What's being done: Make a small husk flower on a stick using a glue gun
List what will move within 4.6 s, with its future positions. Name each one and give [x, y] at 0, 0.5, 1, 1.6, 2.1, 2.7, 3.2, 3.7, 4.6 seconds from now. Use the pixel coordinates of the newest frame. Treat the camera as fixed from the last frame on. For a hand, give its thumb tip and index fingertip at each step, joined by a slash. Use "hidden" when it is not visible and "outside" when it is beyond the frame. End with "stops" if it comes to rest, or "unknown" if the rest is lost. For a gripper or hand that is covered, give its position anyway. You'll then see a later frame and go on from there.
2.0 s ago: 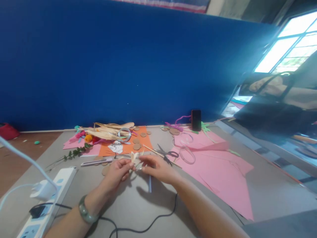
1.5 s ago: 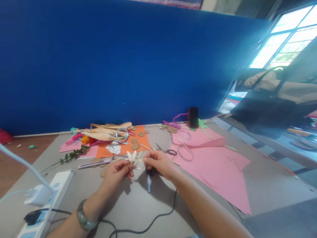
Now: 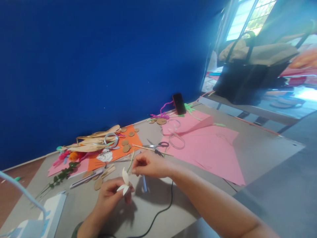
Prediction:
pale husk flower on a stick: [125, 183] [125, 181] [125, 179] [123, 175] [118, 171] [120, 171] [119, 170] [120, 172] [120, 173]
left hand: [129, 186]/[131, 192] [127, 185]/[128, 194] [126, 186]/[126, 191] [123, 181]/[122, 184] [119, 177]/[118, 180] [120, 178]/[119, 180] [119, 175]/[118, 181] [119, 178]/[121, 180] [120, 178]/[120, 186]
right hand: [134, 172]/[134, 172] [135, 162]/[130, 161] [133, 170]/[127, 170] [130, 165]/[128, 166] [129, 165]/[125, 167] [128, 167]/[124, 169] [131, 161]/[125, 160] [129, 169]/[128, 162] [129, 171]/[129, 161]

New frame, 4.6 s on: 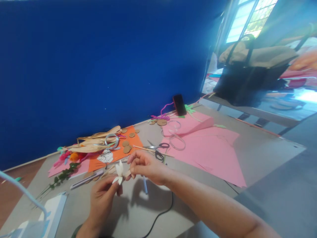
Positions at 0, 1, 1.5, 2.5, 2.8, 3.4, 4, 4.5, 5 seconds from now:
pale husk flower on a stick: [120, 174] [122, 177] [125, 179] [125, 176] [125, 174] [121, 173] [120, 171] [122, 171] [123, 173]
left hand: [121, 179]/[121, 188] [121, 182]/[122, 188] [122, 183]/[124, 188] [123, 181]/[125, 178] [123, 181]/[125, 181] [120, 178]/[121, 183] [120, 178]/[121, 179] [122, 176]/[124, 178] [123, 176]/[125, 184]
right hand: [130, 172]/[129, 162] [133, 173]/[131, 162] [131, 176]/[130, 165] [131, 174]/[130, 164] [131, 174]/[130, 164] [128, 173]/[130, 160] [126, 172]/[127, 176] [125, 175]/[126, 172] [123, 177]/[125, 178]

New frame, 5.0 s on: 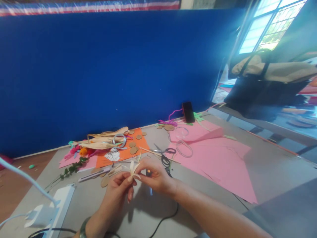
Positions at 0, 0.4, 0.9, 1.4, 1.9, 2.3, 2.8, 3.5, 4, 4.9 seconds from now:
pale husk flower on a stick: [133, 172] [134, 172] [133, 171] [133, 170] [134, 172] [134, 175] [135, 176] [135, 178] [133, 179] [127, 173]
left hand: [133, 175]/[133, 183] [132, 175]/[132, 183] [131, 173]/[132, 182] [132, 175]/[133, 182] [134, 177]/[135, 185] [134, 180]/[136, 188] [135, 182]/[135, 196] [134, 186]/[135, 194] [130, 184]/[132, 193] [127, 180]/[128, 184]
right hand: [134, 175]/[136, 176] [135, 176]/[136, 178] [135, 176]/[135, 178] [133, 175]/[135, 176] [135, 176]/[136, 178] [136, 179]/[138, 181] [137, 180]/[139, 182] [137, 180]/[139, 182] [137, 179]/[140, 177] [133, 178]/[131, 181]

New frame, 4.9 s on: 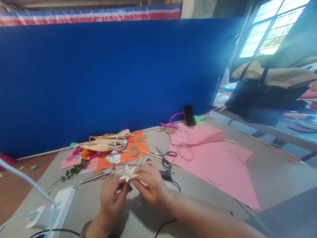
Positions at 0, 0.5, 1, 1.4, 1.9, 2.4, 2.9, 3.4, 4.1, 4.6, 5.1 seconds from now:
pale husk flower on a stick: [128, 175] [126, 174] [127, 175] [130, 176] [130, 177] [129, 180] [127, 183] [131, 172] [151, 146] [127, 150] [133, 157]
left hand: [128, 182]/[129, 187] [124, 181]/[127, 178] [126, 181]/[129, 181] [128, 187]/[133, 179] [127, 190]/[133, 181] [118, 175]/[123, 173] [125, 177]/[126, 175] [131, 170]/[131, 166] [130, 204]/[129, 199] [126, 166]/[126, 166] [127, 157]/[129, 157]
right hand: [134, 181]/[132, 183] [131, 188]/[126, 186] [131, 184]/[128, 184] [134, 179]/[133, 183] [136, 179]/[133, 181] [135, 183]/[133, 184] [132, 186]/[131, 187] [136, 177]/[133, 178] [155, 154]/[154, 154] [131, 157]/[130, 157] [136, 160]/[136, 162]

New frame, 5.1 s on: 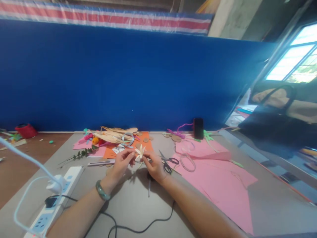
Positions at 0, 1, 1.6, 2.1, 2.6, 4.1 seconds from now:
pale husk flower on a stick: [140, 153] [135, 157] [134, 157] [135, 158] [135, 161] [138, 154]
left hand: [135, 152]/[136, 153] [133, 155]/[134, 160] [132, 155]/[132, 159] [131, 153]/[134, 154] stops
right hand: [143, 157]/[142, 159] [138, 161]/[136, 159] [137, 162]/[137, 158] [140, 160]/[138, 160] [139, 162]/[136, 162] [140, 161]/[137, 159]

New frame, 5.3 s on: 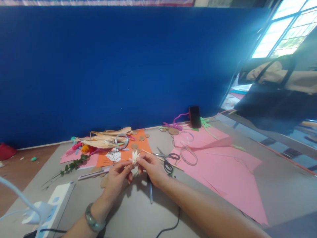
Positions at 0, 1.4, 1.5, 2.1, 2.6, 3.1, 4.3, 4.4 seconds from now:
pale husk flower on a stick: [135, 159] [134, 160] [133, 160] [132, 161] [130, 157] [128, 155] [134, 157] [134, 157]
black corded glue gun: [153, 177] [153, 177] [153, 177] [153, 177] [153, 177] [152, 174] [149, 164] [148, 163]
right hand: [137, 157]/[137, 163] [136, 160]/[138, 165] [136, 161]/[138, 165] [135, 162]/[138, 166] [165, 155]/[165, 157] [161, 182]/[157, 173] [151, 169]/[149, 173] [151, 169]/[150, 174]

